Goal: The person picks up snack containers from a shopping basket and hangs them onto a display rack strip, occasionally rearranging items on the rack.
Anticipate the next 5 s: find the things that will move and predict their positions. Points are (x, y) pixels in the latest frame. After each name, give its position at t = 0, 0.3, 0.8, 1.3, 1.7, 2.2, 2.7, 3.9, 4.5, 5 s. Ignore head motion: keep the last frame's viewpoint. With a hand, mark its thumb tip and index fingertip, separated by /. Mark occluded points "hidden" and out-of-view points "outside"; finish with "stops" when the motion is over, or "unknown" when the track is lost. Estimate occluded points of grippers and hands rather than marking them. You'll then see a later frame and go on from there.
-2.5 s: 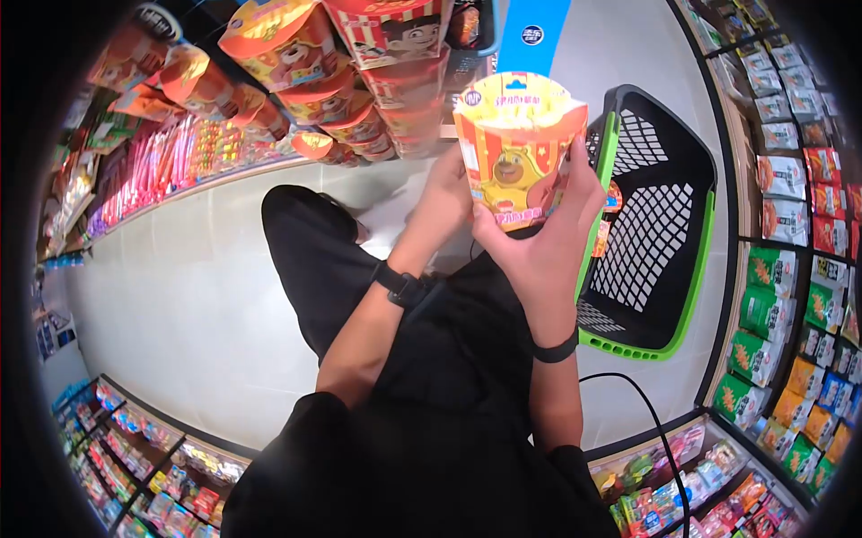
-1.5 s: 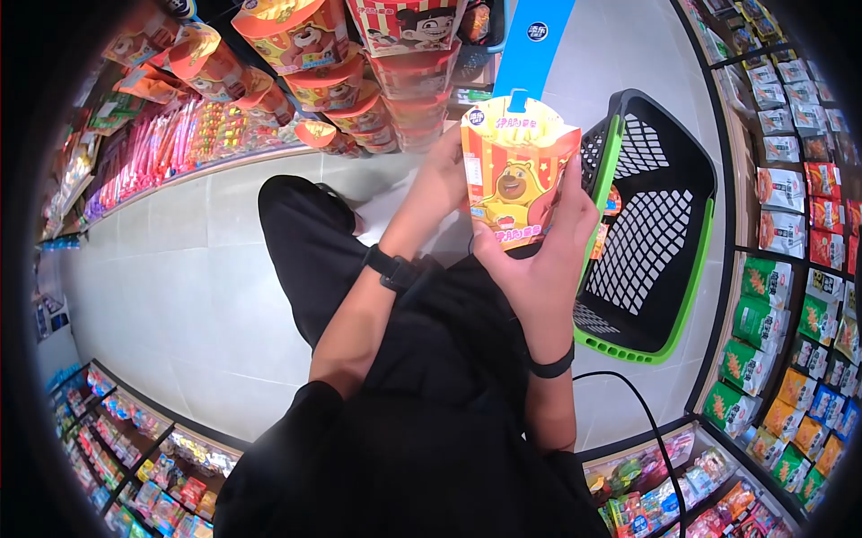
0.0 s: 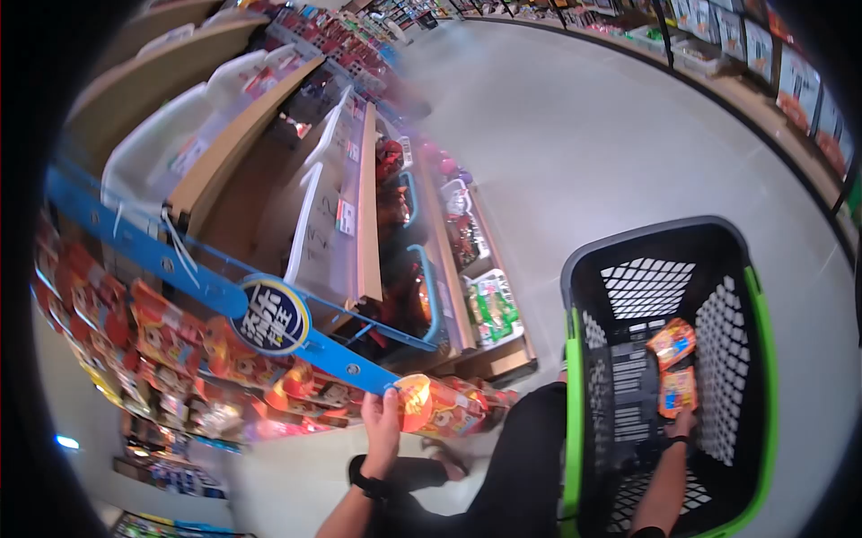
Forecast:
yellow-orange bear snack container: (677, 391) (675, 391) (662, 394) (648, 372) (530, 402) (453, 473) (414, 439) (377, 362) stops
blue hanging strip with round logo: (343, 366) (332, 363) (341, 363) (393, 340) (391, 343) (393, 347) (391, 334) (342, 297) (343, 296) (332, 302)
left hand: (392, 390)/(393, 383) (393, 388)/(393, 382) (391, 393)/(393, 386) (373, 415)/(379, 407) (369, 422)/(376, 417) (377, 423)/(385, 417) (377, 432)/(381, 416) (286, 377)/(311, 349) (286, 376)/(319, 353) (263, 371)/(303, 355)
right hand: (687, 399)/(681, 404) (690, 391)/(690, 407) (679, 392)/(679, 394) (668, 368)/(667, 365) (491, 450)/(501, 439) (396, 493)/(395, 483) (345, 415)/(347, 405) (300, 341)/(309, 327) (301, 342)/(324, 327) (300, 342)/(319, 316)

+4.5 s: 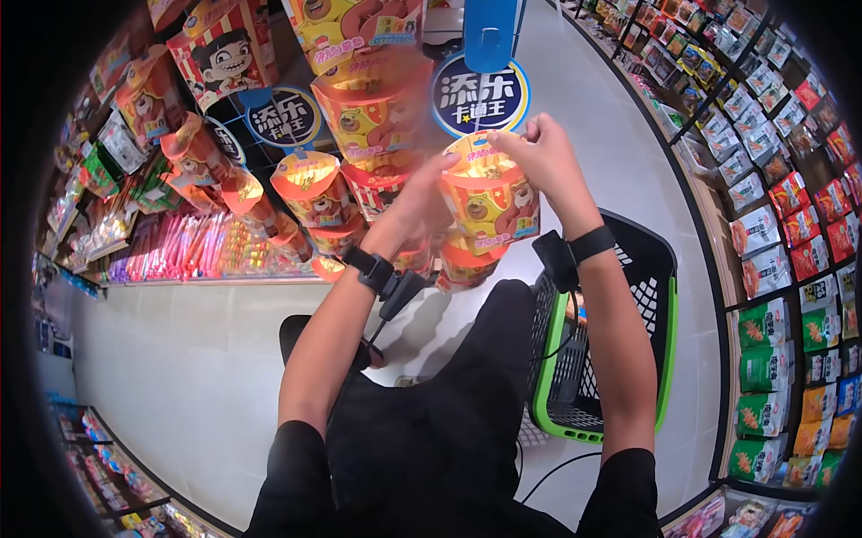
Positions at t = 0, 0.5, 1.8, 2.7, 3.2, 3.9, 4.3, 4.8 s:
yellow-orange bear snack container: (489, 191) (492, 195) (472, 173) stops
yellow-orange bear snack container: (579, 309) (579, 309) (579, 309) (578, 302) (562, 306) (591, 249) (467, 277) (527, 173)
left hand: (458, 154)/(482, 156) (441, 133)/(489, 148) (477, 132)/(481, 154) (442, 177)/(409, 147) (419, 185)/(400, 162) (524, 312)/(515, 239) (470, 311)/(452, 256) (429, 159)/(455, 136)
right hand: (494, 137)/(529, 142) (498, 137)/(533, 132) (581, 173)/(592, 156) (584, 296)/(579, 301) (564, 303)/(561, 307) (617, 266)/(605, 257) (513, 315)/(518, 295) (542, 199)/(557, 166)

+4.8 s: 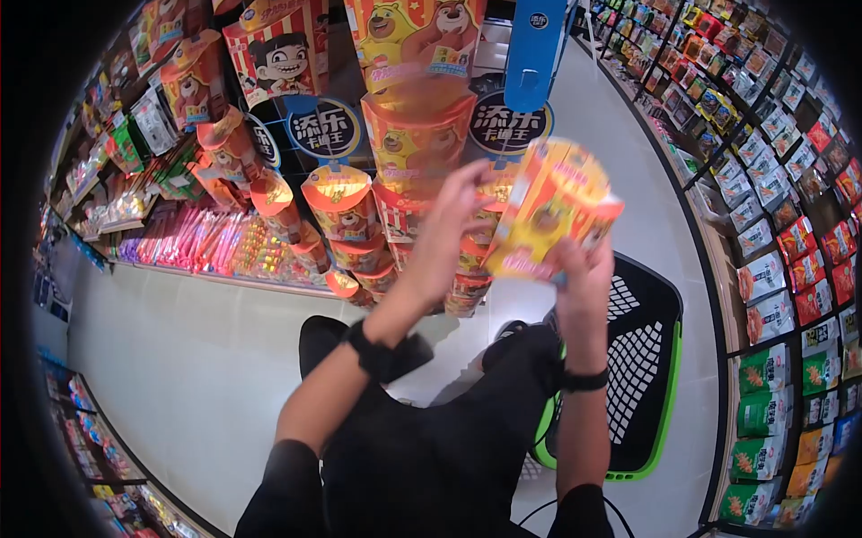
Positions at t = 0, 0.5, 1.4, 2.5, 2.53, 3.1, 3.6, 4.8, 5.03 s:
yellow-orange bear snack container: (552, 211) (522, 293) (477, 392) hidden hidden hidden hidden hidden hidden
blue hanging strip with round logo: (535, 51) (534, 81) outside outside outside outside outside outside outside
left hand: (469, 189)/(490, 170) (523, 105)/(519, 96) (567, 120)/(564, 87) unknown
right hand: (566, 237)/(580, 206) (545, 313)/(547, 273) (488, 410)/(497, 376) unknown

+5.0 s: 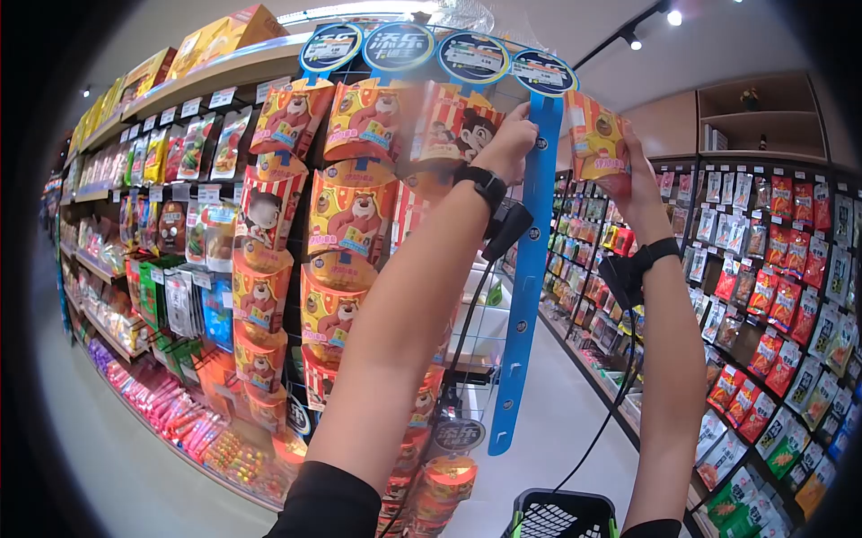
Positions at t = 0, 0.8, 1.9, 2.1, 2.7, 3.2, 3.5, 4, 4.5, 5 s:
yellow-orange bear snack container: (597, 139) (572, 132) (554, 141) hidden hidden hidden hidden hidden hidden hidden
blue hanging strip with round logo: (533, 242) (540, 262) (526, 316) stops
black and green shopping basket: (563, 518) (563, 518) (530, 533) outside outside outside outside outside outside outside
left hand: (540, 127)/(547, 105) (555, 119)/(551, 106) outside outside outside outside outside outside outside outside
right hand: (624, 128)/(605, 131) (584, 104)/(571, 122) outside/(521, 532) outside outside outside outside outside outside outside

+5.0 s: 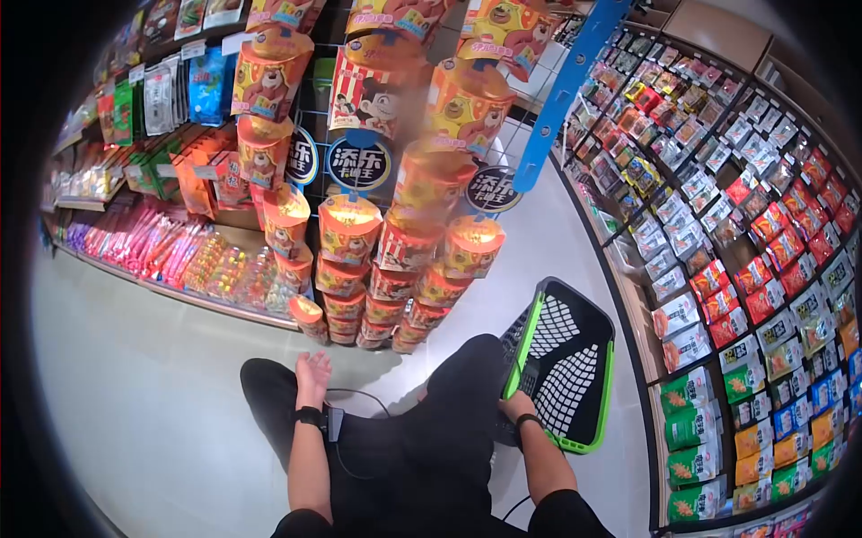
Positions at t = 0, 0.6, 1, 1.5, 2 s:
black and green shopping basket: (562, 366) (555, 359) (548, 358) (533, 335) (551, 354)
left hand: (306, 353)/(314, 350) (330, 353)/(340, 351) (364, 358)/(369, 357) (372, 371)/(373, 373) (376, 373)/(369, 366)

